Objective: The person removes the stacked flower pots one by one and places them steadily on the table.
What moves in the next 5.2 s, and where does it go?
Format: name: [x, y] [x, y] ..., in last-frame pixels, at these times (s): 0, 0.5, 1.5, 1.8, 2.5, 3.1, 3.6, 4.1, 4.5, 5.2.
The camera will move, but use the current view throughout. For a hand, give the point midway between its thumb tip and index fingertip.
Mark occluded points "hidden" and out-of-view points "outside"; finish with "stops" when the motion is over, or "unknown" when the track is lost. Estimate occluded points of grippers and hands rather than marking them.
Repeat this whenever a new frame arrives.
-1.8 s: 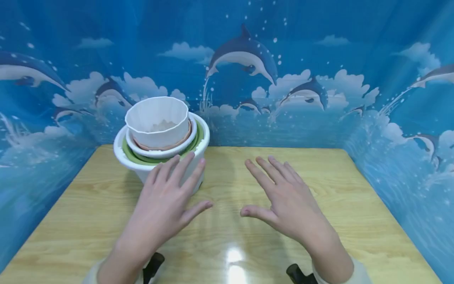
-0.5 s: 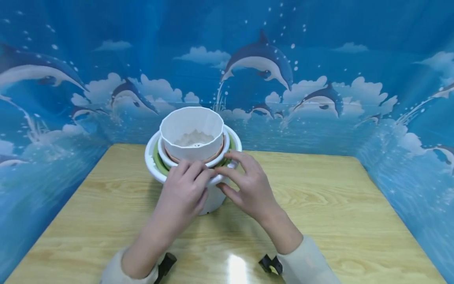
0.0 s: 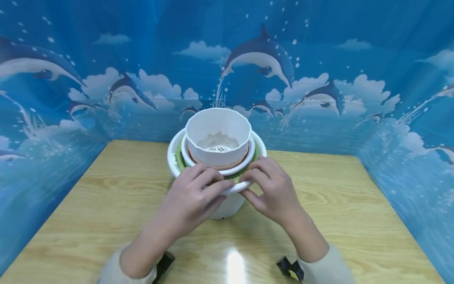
large white round flower pot with green inner pot: [218, 174] [239, 178] [238, 177] [237, 176] [239, 177] stops
small white faceted flower pot: [219, 138] [244, 141] [245, 138] [245, 139] [251, 138] [278, 124] [290, 121] [306, 118] [321, 119] [320, 141]
peach faceted flower pot: [221, 167] [243, 169] [247, 146] stops
medium white round flower pot: [220, 172] [241, 176] stops
left hand: [228, 190] [213, 190] [230, 192] stops
right hand: [241, 184] [272, 185] [256, 170] [258, 163] [262, 163] [297, 163] [317, 158] [330, 148] [336, 141] [325, 147]

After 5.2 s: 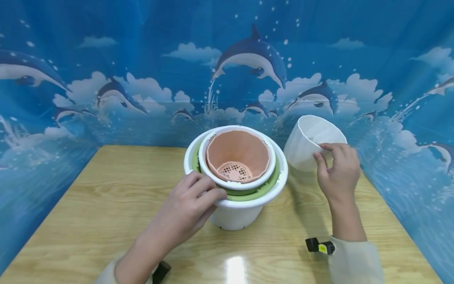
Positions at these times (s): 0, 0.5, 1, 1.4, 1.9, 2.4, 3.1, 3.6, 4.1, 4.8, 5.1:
small white faceted flower pot: [314, 143] [321, 156] [326, 156] [332, 156] [337, 153] stops
peach faceted flower pot: [238, 157] [238, 157] [238, 157] [238, 157] [238, 157] [238, 157] [234, 155] [234, 152] [236, 147] [253, 135] [266, 130]
right hand: [319, 149] [323, 158] [328, 160] [331, 159] [327, 157] [273, 164] [243, 181] [243, 174] [252, 176] [282, 168] [301, 161]

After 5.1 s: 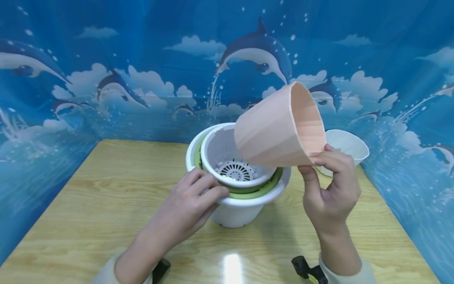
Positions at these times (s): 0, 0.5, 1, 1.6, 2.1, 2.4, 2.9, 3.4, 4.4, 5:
peach faceted flower pot: [279, 128] [299, 120] [315, 122] [300, 142] [297, 152] [293, 160] [295, 162] [300, 156] [302, 149] [302, 148]
right hand: [308, 160] [329, 152] [334, 145] [311, 149] [303, 153] [299, 156] [295, 159] stops

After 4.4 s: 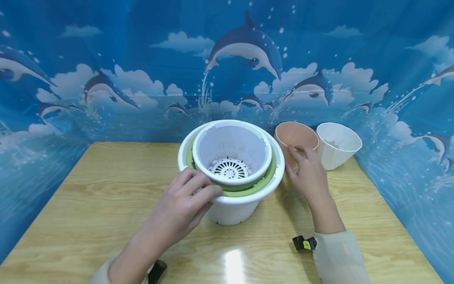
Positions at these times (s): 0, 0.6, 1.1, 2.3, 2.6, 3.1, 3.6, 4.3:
medium white round flower pot: [232, 153] [232, 153] [232, 153] [232, 153] [232, 153] [232, 153] [234, 151] [237, 145]
right hand: [287, 154] [288, 154] [287, 152] [254, 174] [250, 175] [245, 176] [249, 174] [256, 163]

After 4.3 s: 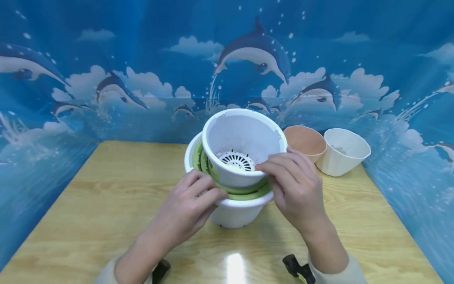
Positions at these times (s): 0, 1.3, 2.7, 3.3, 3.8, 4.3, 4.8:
large white round flower pot with green inner pot: [235, 181] [236, 180] [232, 180] [224, 186] [222, 189] [215, 192] [209, 195]
medium white round flower pot: [243, 148] [260, 138] [319, 111] [303, 123] [289, 130] [280, 130] [270, 139]
green round flower pot with label: hidden [241, 188] [233, 165] [224, 171] [223, 175] [216, 180] [210, 184]
left hand: [224, 201] [224, 201] [222, 207] [213, 218] [210, 226] [207, 235] [205, 239]
right hand: [262, 167] [282, 165] [332, 145] [310, 146] [293, 151] [284, 155] [272, 158]

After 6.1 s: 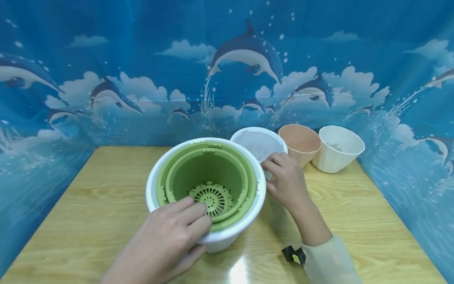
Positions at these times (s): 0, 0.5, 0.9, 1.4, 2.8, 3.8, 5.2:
large white round flower pot with green inner pot: [206, 196] [206, 194] [206, 182] [204, 179] [208, 179] stops
green round flower pot with label: [206, 184] [207, 182] [206, 169] [204, 165] [215, 159] [230, 143] [256, 125]
left hand: [204, 240] [205, 236] [200, 214] [203, 216] [196, 208] stops
right hand: [258, 171] [252, 166] [257, 164] [230, 180] [222, 175] [246, 166] [286, 161]

